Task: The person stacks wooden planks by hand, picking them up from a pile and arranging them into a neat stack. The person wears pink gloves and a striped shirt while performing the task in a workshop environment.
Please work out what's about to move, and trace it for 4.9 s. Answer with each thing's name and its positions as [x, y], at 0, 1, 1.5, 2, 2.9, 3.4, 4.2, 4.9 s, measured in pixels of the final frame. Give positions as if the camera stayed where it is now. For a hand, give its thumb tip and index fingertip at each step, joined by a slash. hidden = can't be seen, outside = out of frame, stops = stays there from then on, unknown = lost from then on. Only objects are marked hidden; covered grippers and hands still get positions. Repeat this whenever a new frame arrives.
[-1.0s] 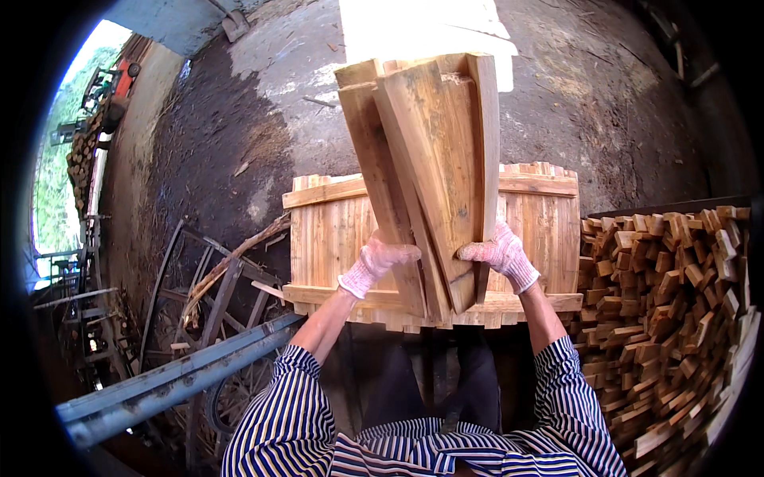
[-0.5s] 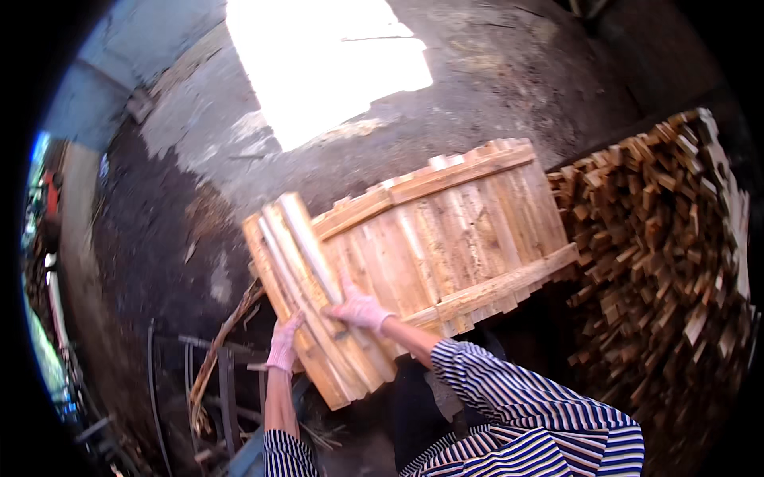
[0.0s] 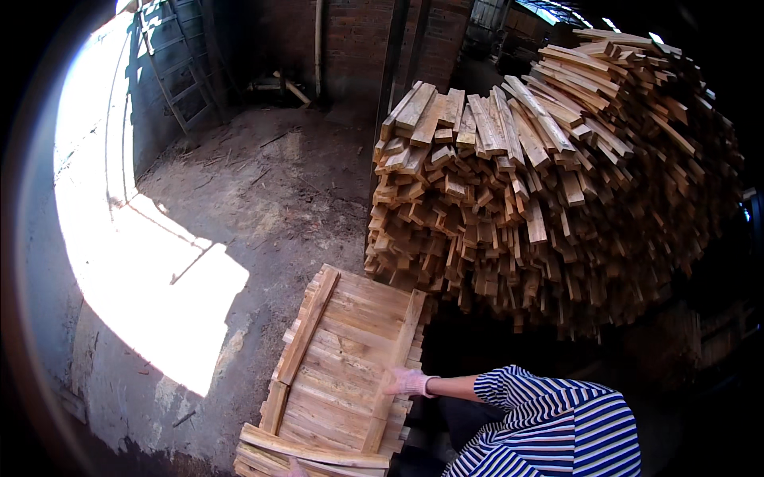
bundle of wooden planks: [413, 114] [437, 104] [438, 107] [427, 116] [454, 142] [426, 221] [304, 346] [362, 331]
left hand: [289, 460]/[268, 470] [403, 127]/[393, 131] [416, 109]/[402, 123] [410, 128]/[404, 138] [439, 146]/[436, 154] [429, 296]/[401, 270] [341, 376]/[315, 354] [348, 341]/[332, 352]
right hand: [384, 393]/[385, 363] [429, 116]/[423, 132] [456, 102]/[461, 118] [416, 132]/[438, 137] [460, 152]/[458, 155] [439, 253]/[427, 255] [339, 366]/[324, 347] [383, 337]/[378, 319]

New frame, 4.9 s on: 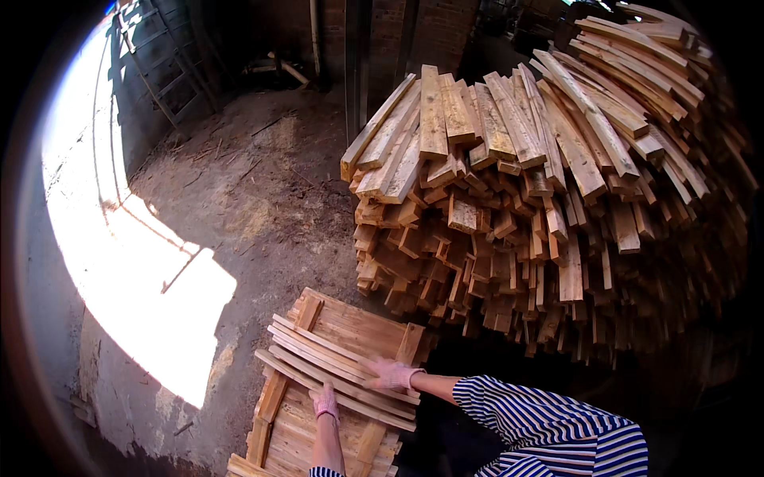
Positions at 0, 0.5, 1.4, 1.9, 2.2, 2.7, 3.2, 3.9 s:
bundle of wooden planks: [439, 114] [439, 114] [467, 102] [463, 91] [487, 102] [489, 116] [486, 198] [351, 418]
left hand: [329, 381]/[314, 388] [377, 330]/[367, 325] [434, 113]/[436, 116] [458, 90]/[446, 105] [496, 112]/[481, 117] [486, 167]/[471, 176] [480, 283]/[465, 281] [350, 474]/[291, 412]
right hand: [365, 386]/[362, 360] [476, 371]/[486, 334] [493, 164]/[482, 153] [482, 112]/[456, 136] [451, 177]/[468, 143] [455, 155]/[439, 164] [486, 282]/[455, 277] [385, 466]/[366, 423]

